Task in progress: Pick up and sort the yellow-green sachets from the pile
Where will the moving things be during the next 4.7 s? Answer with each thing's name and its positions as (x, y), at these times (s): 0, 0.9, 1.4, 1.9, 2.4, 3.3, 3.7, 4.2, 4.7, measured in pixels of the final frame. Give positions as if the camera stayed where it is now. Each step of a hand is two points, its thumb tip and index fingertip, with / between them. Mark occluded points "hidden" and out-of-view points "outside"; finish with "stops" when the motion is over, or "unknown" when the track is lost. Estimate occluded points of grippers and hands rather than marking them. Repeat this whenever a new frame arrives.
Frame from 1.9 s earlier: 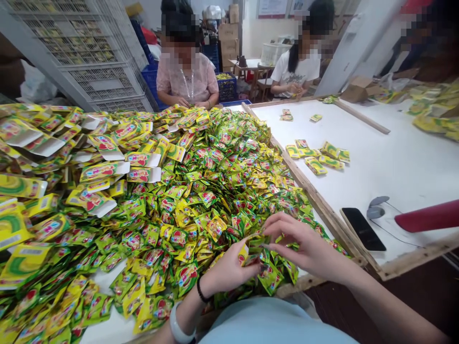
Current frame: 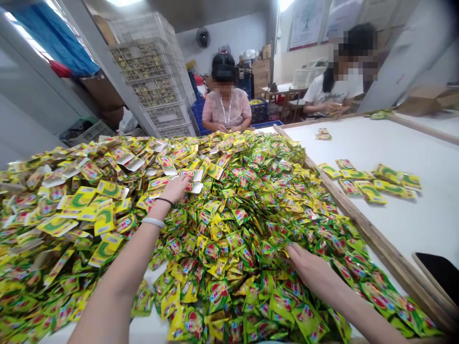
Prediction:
small yellow carton: (189, 176) (190, 190) (265, 254) (282, 280) (318, 229) (393, 174) stops
stack of yellow-green sachets: (281, 251) (312, 245) (276, 240) (288, 274) hidden hidden hidden hidden hidden
stack of yellow-green sachets: hidden hidden hidden hidden hidden (250, 239) (249, 237) (237, 223) (261, 248)
left hand: (186, 188)/(192, 180) (194, 201)/(188, 194) (289, 276)/(275, 268) (298, 311)/(297, 269) (277, 273)/(283, 234) (244, 257)/(248, 240) (237, 231)/(239, 231) (232, 224)/(231, 225) (253, 237)/(254, 241)
right hand: (297, 258)/(290, 259) (308, 250)/(304, 241) (275, 244)/(270, 239) (301, 281)/(296, 290) (335, 240)/(329, 240) (258, 249)/(265, 249) (259, 249)/(263, 250) (258, 253)/(262, 253) (279, 250)/(278, 258)

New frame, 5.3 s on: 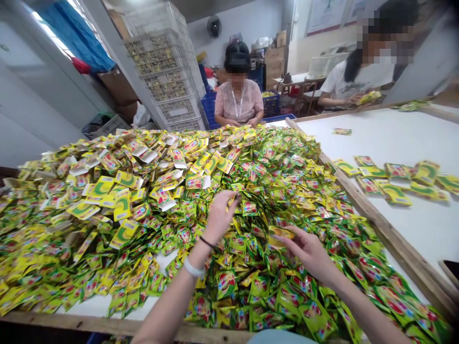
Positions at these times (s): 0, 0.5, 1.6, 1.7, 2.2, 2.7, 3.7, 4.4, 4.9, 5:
small yellow carton: (197, 183) (200, 188) (278, 265) (275, 262) (326, 219) (379, 158) stops
small yellow carton: hidden hidden hidden hidden (216, 165) (216, 165) (216, 165) (218, 161) (241, 199) (265, 226)
stack of yellow-green sachets: (280, 235) (309, 240) (289, 265) (285, 258) hidden hidden hidden hidden hidden hidden
stack of yellow-green sachets: hidden hidden hidden hidden hidden (304, 234) (259, 231) (304, 241) (321, 231) (313, 219)
left hand: (234, 203)/(237, 195) (207, 195)/(206, 191) (291, 292)/(295, 252) (290, 293)/(292, 245) (272, 255)/(272, 218) (228, 220)/(232, 212) (250, 222)/(250, 212) (234, 175)/(230, 158) (248, 205)/(248, 200) (274, 236)/(271, 230)
right hand: (281, 241)/(278, 235) (309, 238)/(306, 235) (289, 271)/(279, 262) (294, 266)/(287, 259) (349, 224)/(343, 225) (300, 230)/(308, 239) (269, 231)/(273, 236) (297, 245)/(299, 246) (316, 233)/(316, 232) (308, 225)/(306, 221)

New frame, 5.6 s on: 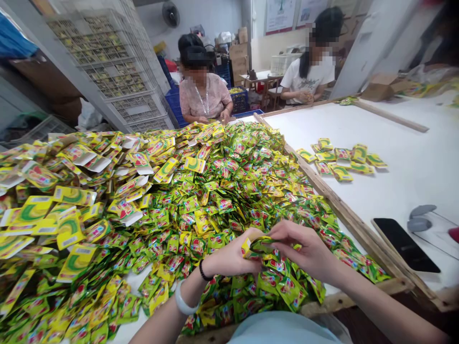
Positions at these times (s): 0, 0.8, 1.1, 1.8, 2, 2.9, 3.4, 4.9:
small yellow carton: (252, 247) (255, 267) (258, 270) (352, 164) (333, 168) (349, 180) stops
small yellow carton: (194, 164) (194, 164) (194, 164) (194, 164) (194, 164) (194, 164) (194, 164) (256, 236)
stack of yellow-green sachets: hidden hidden hidden (224, 205) (219, 208) (218, 210) (246, 225) (266, 212)
left hand: (262, 272)/(268, 244) (276, 291)/(274, 277) (281, 288)/(280, 279) (225, 207)/(217, 203) (223, 210)/(219, 213) (215, 210)/(214, 205) (239, 220)/(245, 224) (273, 244)/(268, 240)
right hand: (275, 246)/(270, 246) (277, 258)/(273, 253) (276, 259)/(277, 268) (345, 167)/(345, 164) (340, 157)/(342, 159) (244, 218)/(250, 217) (254, 219)/(263, 226) (270, 215)/(268, 208)

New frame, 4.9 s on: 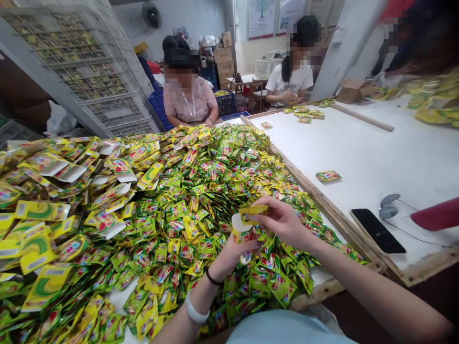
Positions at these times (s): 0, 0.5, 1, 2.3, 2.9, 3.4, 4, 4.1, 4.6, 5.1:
small yellow carton: (245, 237) (251, 249) (303, 179) (314, 177) stops
small yellow carton: (150, 177) (150, 177) (150, 177) (150, 177) (150, 177) (150, 177) (156, 178) (157, 179) (224, 225) hidden
stack of yellow-green sachets: (253, 212) (257, 244) hidden hidden hidden hidden hidden hidden hidden hidden
stack of yellow-green sachets: hidden hidden hidden (183, 222) (224, 222) (243, 229) (242, 227) (240, 232) (239, 237) (271, 215)
left hand: (262, 243)/(257, 239) (265, 275)/(268, 241) (206, 226)/(210, 210) (177, 222)/(176, 219) (222, 228)/(225, 215) (238, 239)/(243, 212) (162, 181)/(152, 169) (163, 182)/(151, 170) (201, 234)/(215, 202) unknown
right hand: (257, 215)/(254, 208) (269, 249)/(261, 251) (302, 187)/(310, 177) (215, 215)/(213, 217) (231, 221)/(230, 204) (245, 233)/(245, 238) (247, 232)/(245, 235) (243, 236)/(239, 237) (241, 240)/(233, 239) (266, 220)/(263, 217)

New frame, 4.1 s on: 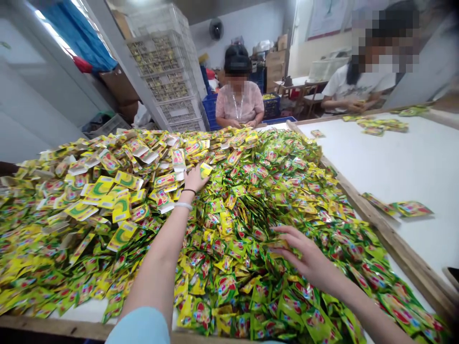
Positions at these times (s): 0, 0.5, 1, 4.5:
small yellow carton: (203, 172) (264, 232) hidden hidden
stack of yellow-green sachets: (280, 245) (280, 250) (326, 238) hidden
left hand: (209, 176)/(201, 164) (248, 236)/(258, 206) unknown
right hand: (284, 249)/(278, 250) (282, 254)/(272, 249) (320, 242)/(315, 237) (329, 214)/(331, 207)

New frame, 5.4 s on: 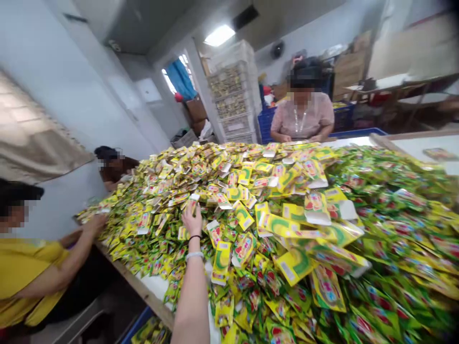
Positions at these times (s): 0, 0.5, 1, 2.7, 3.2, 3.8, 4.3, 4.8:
handful of yellow-green sachets: hidden hidden hidden (210, 276) (282, 324) outside outside outside
left hand: (206, 202)/(200, 196) (252, 184)/(250, 176) (291, 182)/(284, 174) (219, 274)/(211, 267) (251, 291)/(252, 280) (434, 294)/(413, 250) outside outside

